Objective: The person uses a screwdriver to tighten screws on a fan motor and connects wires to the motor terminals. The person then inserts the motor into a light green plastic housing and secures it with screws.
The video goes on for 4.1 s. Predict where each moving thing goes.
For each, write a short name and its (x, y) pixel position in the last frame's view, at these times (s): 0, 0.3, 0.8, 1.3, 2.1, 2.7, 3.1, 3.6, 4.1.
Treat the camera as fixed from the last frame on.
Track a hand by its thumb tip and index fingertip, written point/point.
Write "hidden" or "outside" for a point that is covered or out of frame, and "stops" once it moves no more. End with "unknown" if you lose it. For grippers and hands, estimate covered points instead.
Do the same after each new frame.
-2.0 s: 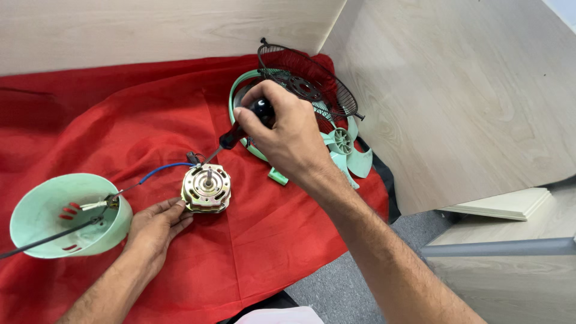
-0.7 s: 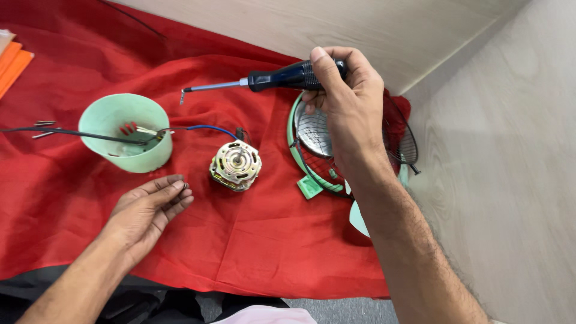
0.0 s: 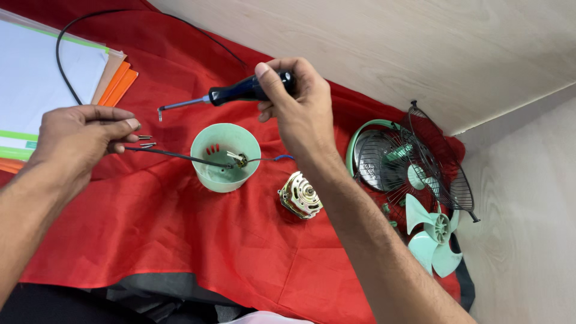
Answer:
black-handled screwdriver: (229, 95) (213, 93) (209, 108) (227, 107) (267, 97) (398, 138) (383, 175) (328, 206) (382, 195)
metal fan motor: (301, 195) (301, 195) (301, 195) (301, 195) (301, 195) (301, 195) (308, 189) (315, 191) (310, 195)
small metal nut: (160, 117) (152, 116) (161, 131) stops
left hand: (129, 124)/(130, 119) (137, 119)/(141, 114) (157, 124)/(158, 121) (145, 130)/(149, 121) (188, 133)/(198, 116) (308, 176)/(308, 150) (305, 214)/(300, 160) (306, 212)/(296, 170) (291, 221)/(277, 169)
right hand: (263, 66)/(264, 70) (242, 67)/(244, 71) (227, 84)/(232, 90) (240, 90)/(249, 92) (279, 80)/(286, 80) (431, 107)/(427, 107) (361, 162)/(370, 162) (317, 218)/(325, 190) (376, 165)/(381, 181)

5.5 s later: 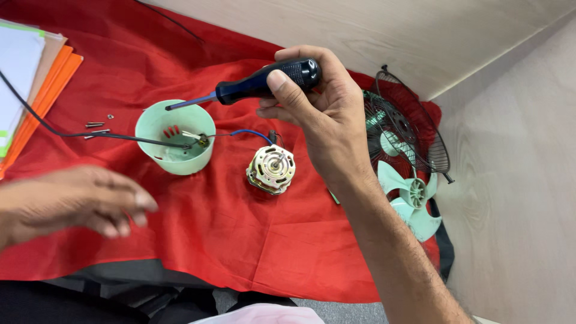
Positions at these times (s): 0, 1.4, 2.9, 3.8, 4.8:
black-handled screwdriver: (243, 89) (304, 107) (319, 121) (347, 137) (349, 136)
left hand: (138, 195)/(141, 204) (177, 102)/(183, 89) (235, 166)/(230, 161) (279, 153)/(282, 148) (282, 149)/(283, 147)
right hand: (278, 76)/(279, 57) (350, 77)/(347, 82) (350, 100)/(350, 94) (349, 122)/(358, 116) (351, 124)/(357, 119)

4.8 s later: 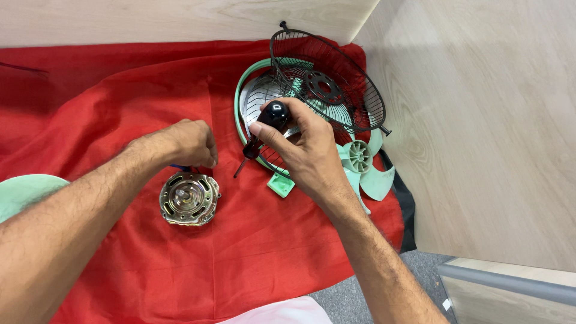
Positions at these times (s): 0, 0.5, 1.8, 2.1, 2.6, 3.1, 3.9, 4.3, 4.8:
black-handled screwdriver: (258, 140) (241, 134) (281, 130) (271, 126) (276, 147) (299, 159) (295, 193) (275, 205) (263, 219)
metal fan motor: (189, 198) (189, 198) (189, 198) (189, 198) (189, 198) (189, 198) (185, 195) (183, 177) (178, 174)
small metal nut: hidden hidden hidden (176, 135) (239, 163) hidden hidden hidden (221, 214)
small black capacitor: (182, 163) (182, 163) (182, 163) (182, 163) (182, 163) (182, 163) (191, 165) (206, 146) (202, 139)
left hand: (211, 163)/(213, 160) (49, 139)/(53, 134) unknown
right hand: (252, 127)/(261, 115) (237, 118)/(248, 99) (259, 114)/(263, 107) (220, 132)/(223, 116) (241, 159)/(245, 154) (261, 145)/(268, 155) (256, 162)/(256, 166) (236, 161)/(234, 165) (225, 169)/(226, 174)

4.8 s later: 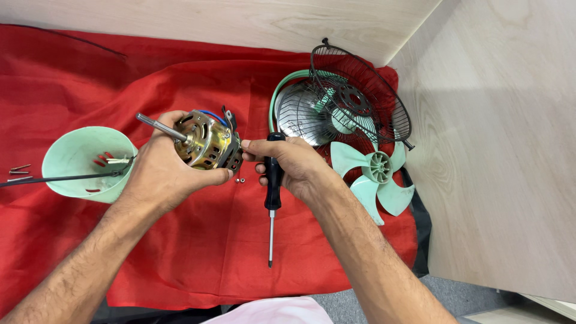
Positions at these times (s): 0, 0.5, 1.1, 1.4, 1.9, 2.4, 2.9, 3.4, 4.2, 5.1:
black-handled screwdriver: (273, 196) (268, 203) (273, 197) (275, 194) (266, 207) (260, 213) (258, 219) (259, 220) (267, 204) (295, 192)
metal fan motor: (206, 142) (207, 144) (208, 145) (208, 150) (209, 169) (202, 183) (201, 183) (203, 185) (190, 186) (178, 174)
small black capacitor: (230, 119) (230, 120) (230, 123) (231, 129) (227, 145) (218, 159) (213, 155) stops
left hand: (225, 177)/(188, 119) (224, 180)/(190, 120) (225, 180)/(192, 121) (225, 182)/(192, 124) (223, 197)/(194, 144) (216, 206)/(186, 159) (214, 207)/(183, 160) (216, 211)/(179, 159) (231, 220)/(215, 185) (218, 196)/(206, 181)
right hand: (246, 144)/(246, 151) (244, 144)/(241, 152) (236, 137)/(238, 158) (233, 148)/(244, 166) (230, 165)/(244, 184) (223, 179)/(232, 193) (222, 180)/(228, 191) (224, 182)/(228, 191) (239, 167)/(243, 179) (251, 161)/(253, 158)

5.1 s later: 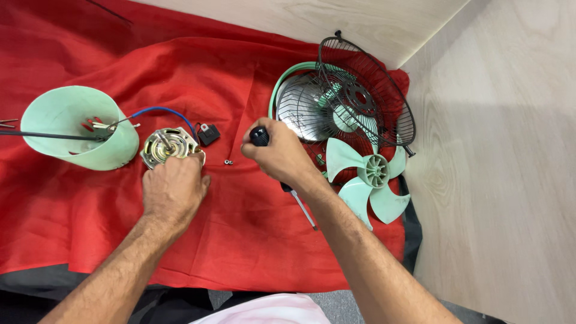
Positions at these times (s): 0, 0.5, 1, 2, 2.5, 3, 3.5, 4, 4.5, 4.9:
black-handled screwdriver: (286, 184) (246, 206) (232, 206) (205, 169) (243, 131) (233, 119) (233, 127) (214, 116) (198, 118) (196, 118)
metal fan motor: (172, 150) (179, 152) (176, 151) (178, 112) (171, 113) (169, 116) stops
small metal nut: hidden hidden hidden hidden (230, 123) (218, 120) (205, 115) (189, 111) hidden hidden
left hand: (209, 178)/(199, 161) (201, 187)/(204, 153) (196, 182)/(198, 165) (184, 120)/(180, 106) (170, 102)/(178, 95) (173, 106)/(178, 98) stops
right hand: (246, 147)/(249, 144) (213, 166)/(208, 163) (213, 164)/(209, 163) (192, 120)/(193, 120) (236, 134)/(237, 131) (227, 125)/(230, 120) (232, 135)/(235, 132) (192, 113)/(195, 110) (182, 117)/(188, 112) (178, 116)/(186, 109)

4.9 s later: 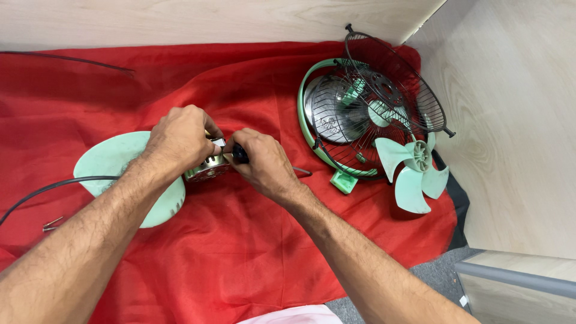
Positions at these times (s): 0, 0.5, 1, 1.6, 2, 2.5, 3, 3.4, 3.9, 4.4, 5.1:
black-handled screwdriver: (243, 156) (246, 157) (249, 151) (272, 167) (276, 185) (270, 193) (268, 199) (264, 201) (264, 195) (267, 190) (273, 197)
right hand: (225, 158)/(231, 149) (227, 160)/(234, 152) (228, 158)/(232, 153) (228, 155)/(239, 156) (226, 157)/(234, 160) (223, 155)/(230, 161) (232, 152)/(236, 153) (228, 156)/(231, 158) (226, 155)/(233, 153) (221, 162)/(231, 157) (229, 162)/(233, 165)

